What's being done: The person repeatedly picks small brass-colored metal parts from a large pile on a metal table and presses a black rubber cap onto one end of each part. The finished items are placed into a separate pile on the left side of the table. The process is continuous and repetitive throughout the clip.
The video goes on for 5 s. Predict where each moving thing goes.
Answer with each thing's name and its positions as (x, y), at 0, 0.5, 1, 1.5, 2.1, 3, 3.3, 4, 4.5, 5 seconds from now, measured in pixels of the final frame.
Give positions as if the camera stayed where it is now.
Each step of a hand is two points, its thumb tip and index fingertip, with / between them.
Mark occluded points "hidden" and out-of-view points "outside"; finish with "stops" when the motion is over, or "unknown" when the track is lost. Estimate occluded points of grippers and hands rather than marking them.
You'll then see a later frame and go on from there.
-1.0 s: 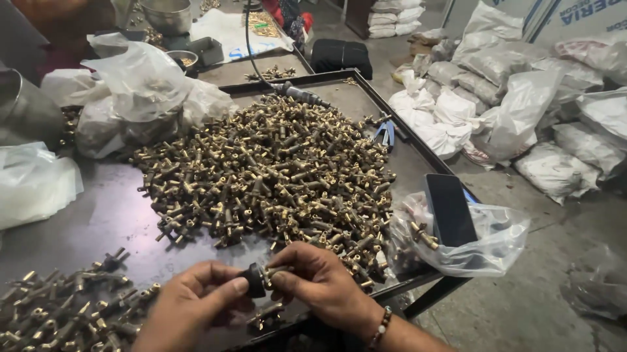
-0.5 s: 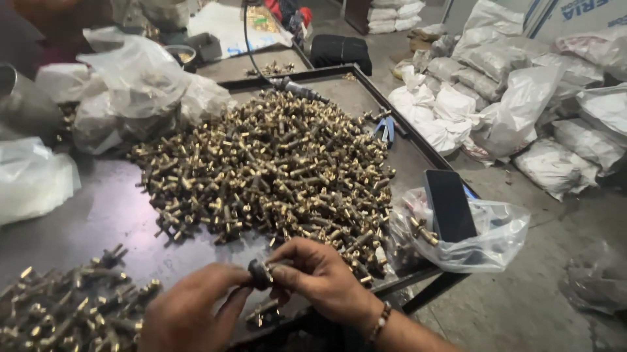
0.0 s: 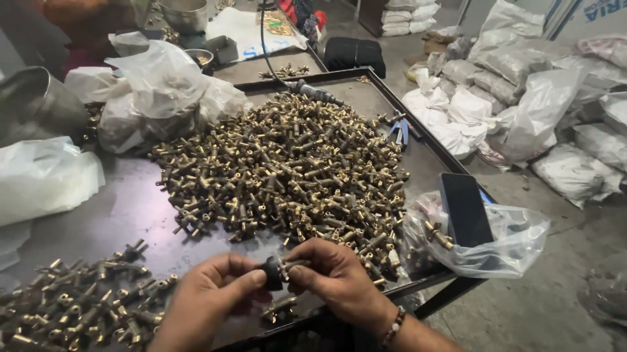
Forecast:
black round cap: (271, 273) (272, 270) (275, 269) (276, 266) (273, 272) (261, 283) (269, 273) stops
small brass valve part: (292, 267) (291, 265) (294, 264) (296, 261) (293, 265) (280, 275) (289, 266) stops
left hand: (256, 278)/(260, 275) (262, 281)/(258, 269) (260, 282)/(258, 267) (268, 282)/(265, 266) (260, 289)/(262, 272) (246, 285)/(253, 286) (261, 287)/(261, 275) (260, 293)/(259, 277) (259, 298)/(262, 276) (261, 288)/(255, 273)
right hand: (293, 271)/(285, 264) (291, 270)/(283, 267) (293, 264)/(286, 266) (294, 263)/(288, 263) (292, 267)/(284, 268) (282, 281)/(275, 272) (290, 267)/(281, 268) stops

